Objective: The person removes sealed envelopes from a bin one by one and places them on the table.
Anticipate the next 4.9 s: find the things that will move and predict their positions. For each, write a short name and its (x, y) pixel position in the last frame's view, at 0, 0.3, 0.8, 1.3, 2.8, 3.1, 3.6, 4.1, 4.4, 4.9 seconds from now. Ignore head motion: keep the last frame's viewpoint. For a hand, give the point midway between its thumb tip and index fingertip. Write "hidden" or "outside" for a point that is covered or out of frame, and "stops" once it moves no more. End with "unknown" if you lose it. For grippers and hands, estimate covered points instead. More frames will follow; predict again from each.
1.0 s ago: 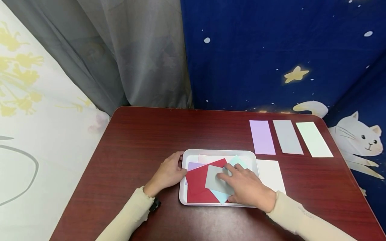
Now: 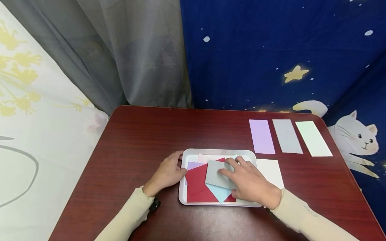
gray envelope: (229, 177) (233, 173) (248, 169) (269, 169) (298, 184) stops
right hand: (223, 181) (228, 177) (242, 172) (260, 171) (288, 180) (289, 181) (286, 177) (265, 169) (253, 165) (235, 165)

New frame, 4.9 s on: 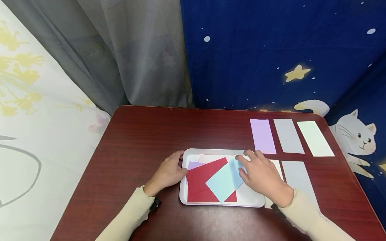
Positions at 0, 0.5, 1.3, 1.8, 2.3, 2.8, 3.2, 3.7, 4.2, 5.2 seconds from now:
light blue envelope: (230, 178) (230, 178) (229, 179) (227, 178) (226, 175) (242, 169) (263, 168) (291, 169) (316, 179) (328, 185)
right hand: (236, 165) (221, 182) (222, 183) (219, 182) (217, 181) (232, 174) (251, 170) (280, 169) (306, 171) (319, 175)

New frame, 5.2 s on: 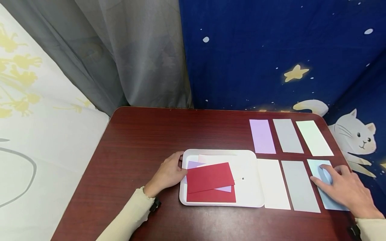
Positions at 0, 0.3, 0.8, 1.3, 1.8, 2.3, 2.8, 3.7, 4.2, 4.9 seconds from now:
red envelope: (210, 177) (210, 177) (210, 177) (210, 177) (210, 177) (210, 177) (210, 176) (212, 165) (190, 147) (154, 132)
left hand: (181, 162) (181, 162) (181, 162) (181, 162) (186, 155) (210, 179) (208, 180) (209, 168) (186, 149) (150, 131)
right hand: (319, 174) (315, 169) (278, 165) (251, 165) stops

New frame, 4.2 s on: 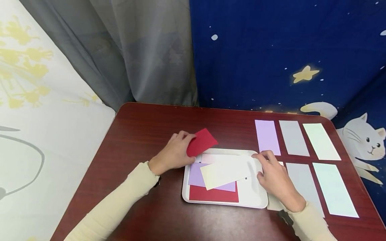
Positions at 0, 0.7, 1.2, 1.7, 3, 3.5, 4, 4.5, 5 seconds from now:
red envelope: (195, 146) (159, 129) (139, 127) (132, 128) stops
left hand: (190, 147) (155, 128) (134, 123) (126, 125) (178, 134) (210, 159) (222, 174) stops

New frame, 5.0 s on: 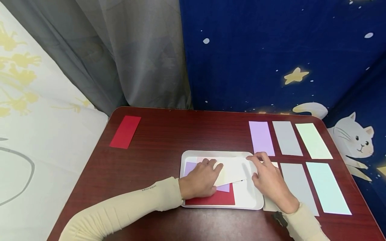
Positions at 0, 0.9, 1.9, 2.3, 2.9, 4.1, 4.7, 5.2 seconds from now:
cream envelope: (221, 174) (214, 155) (172, 133) (158, 132) (148, 134) stops
lavender envelope: (223, 188) (223, 188) (223, 188) (223, 188) (223, 188) (223, 188) (223, 188) (207, 178)
left hand: (214, 176) (207, 158) (167, 136) (153, 134) (144, 135) (183, 142) (204, 170) (203, 177)

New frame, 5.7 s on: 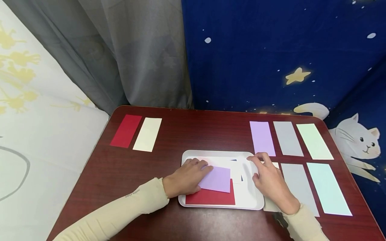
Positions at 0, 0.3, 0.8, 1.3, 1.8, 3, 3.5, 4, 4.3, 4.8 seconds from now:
lavender envelope: (207, 177) (211, 179) (213, 169) (201, 150) (186, 138) (177, 138) stops
left hand: (203, 177) (205, 179) (207, 171) (197, 151) (181, 138) (173, 138) (173, 138) (173, 137) (175, 135) (198, 149)

